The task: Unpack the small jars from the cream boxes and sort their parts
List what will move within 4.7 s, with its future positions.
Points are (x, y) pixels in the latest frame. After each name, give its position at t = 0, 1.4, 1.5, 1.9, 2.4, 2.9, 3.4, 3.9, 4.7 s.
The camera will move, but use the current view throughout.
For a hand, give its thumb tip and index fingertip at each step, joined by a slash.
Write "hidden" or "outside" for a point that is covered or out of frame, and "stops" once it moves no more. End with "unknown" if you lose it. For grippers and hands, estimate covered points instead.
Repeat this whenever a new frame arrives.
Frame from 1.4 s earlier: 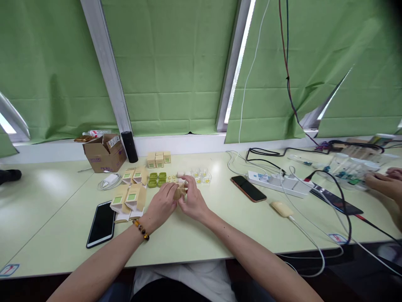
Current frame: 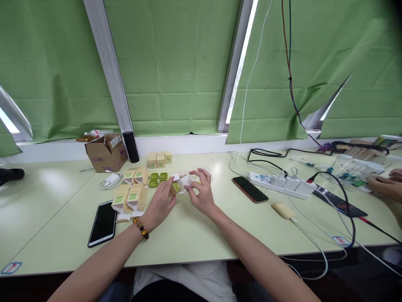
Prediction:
cream cardboard box: (179, 184) (166, 177) (167, 179) (168, 177) (175, 186) (181, 180) (179, 182) stops
green jar lid: (177, 188) (185, 190) (183, 193) (182, 194) (183, 198) (183, 198) (183, 198) (183, 198) hidden
left hand: (173, 195)/(175, 177) (165, 183)/(160, 168) (165, 182)/(161, 169) (162, 180)/(168, 174) (167, 185)/(175, 179) (173, 192)/(172, 175) (175, 194)/(173, 176) (174, 196)/(172, 178) (174, 191)/(178, 182)
right hand: (187, 186)/(189, 192) (187, 185)/(188, 188) (186, 189)/(185, 190) (185, 188)/(182, 186) (180, 190)/(176, 186) (186, 185)/(182, 180) stops

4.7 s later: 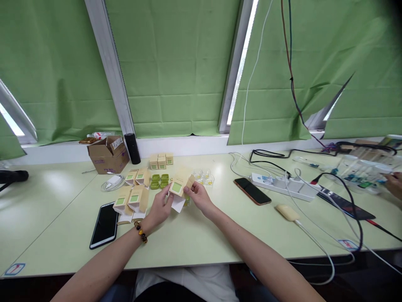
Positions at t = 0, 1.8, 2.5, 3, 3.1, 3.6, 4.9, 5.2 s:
cream cardboard box: (180, 185) (185, 188) (185, 196) (180, 202) (178, 200) (173, 180) (197, 155) (196, 161)
right hand: (184, 186)/(181, 182) (186, 186)/(184, 185) (184, 193)/(187, 180) (188, 191)/(187, 180) (190, 190)/(186, 182) (188, 188)/(187, 183) (206, 158)/(206, 158) (205, 159)/(207, 159)

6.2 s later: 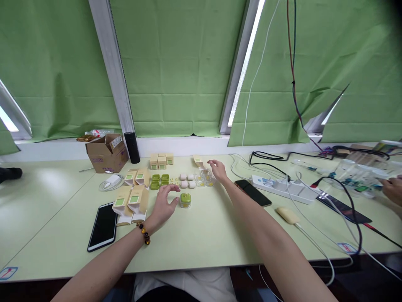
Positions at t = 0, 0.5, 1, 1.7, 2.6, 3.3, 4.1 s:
green jar lid: (185, 198) (186, 196) (177, 185) (182, 188) (179, 188) (182, 193) (179, 185)
clear plastic jar body: (185, 204) (186, 202) (179, 190) (183, 194) (174, 190) (177, 194) (179, 192)
left hand: (177, 197)/(179, 190) (185, 206)/(186, 191) (177, 190)/(176, 182) (176, 192)/(179, 187) (174, 195)/(169, 185) (174, 199)/(169, 190) (173, 187)/(178, 186)
right hand: (211, 161)/(206, 163) (193, 191)/(190, 183) (186, 196)/(185, 182) (181, 197)/(184, 184) (181, 197)/(183, 180) (180, 200)/(182, 185) (180, 195)/(182, 182)

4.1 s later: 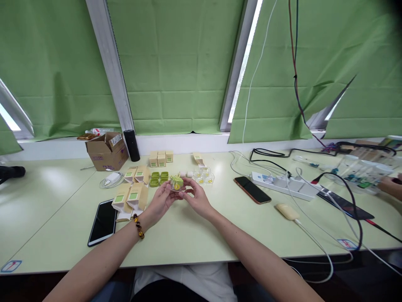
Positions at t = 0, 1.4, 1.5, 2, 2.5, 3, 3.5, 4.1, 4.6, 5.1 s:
green jar lid: (177, 182) (158, 180) (161, 183) (164, 185) stops
clear plastic jar body: (177, 189) (180, 187) (184, 186) (184, 181) (184, 190) (195, 180) (215, 169) (211, 184) stops
white rounded jar insert: hidden (164, 180) (166, 183) stops
left hand: (171, 184)/(177, 183) (158, 176)/(158, 180) (161, 179)/(161, 180) (163, 182)/(164, 183) (164, 182)/(165, 183) (163, 182)/(164, 184) (163, 182)/(164, 184) (163, 182)/(164, 184) (163, 181)/(164, 184) (168, 185)/(167, 182)
right hand: (179, 192)/(180, 179) (181, 192)/(182, 181) (184, 191)/(184, 178) (189, 182)/(190, 175) (184, 195)/(188, 197) (204, 172)/(196, 181) (211, 170)/(216, 172) (219, 188)/(215, 188) (216, 181)/(218, 174) (166, 195)/(169, 179)

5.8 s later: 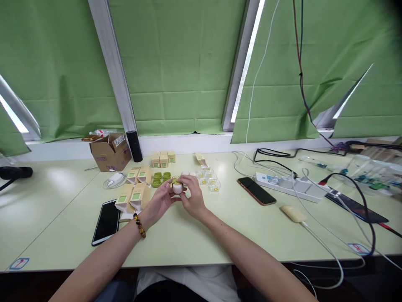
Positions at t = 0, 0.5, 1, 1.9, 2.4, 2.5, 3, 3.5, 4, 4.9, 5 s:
right hand: (183, 191)/(177, 181) (181, 190)/(185, 175) (174, 196)/(179, 180) (172, 192)/(176, 182) (183, 180)/(178, 181) (185, 179)/(178, 180) (177, 193)/(172, 181) (178, 189)/(175, 181) (178, 189)/(174, 180) stops

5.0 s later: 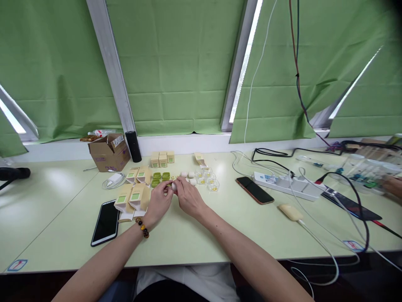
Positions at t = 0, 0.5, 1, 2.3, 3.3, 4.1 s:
white rounded jar insert: (174, 186) (178, 183) (185, 175) (186, 175) hidden (192, 190)
left hand: (173, 188)/(175, 182) (176, 191)/(175, 179) (171, 188)/(171, 178) (170, 186)/(169, 176) stops
right hand: (176, 188)/(171, 182) (180, 187)/(177, 180) (186, 175)/(184, 171) (189, 175)/(189, 167) (194, 191)/(182, 183) (202, 184)/(194, 183)

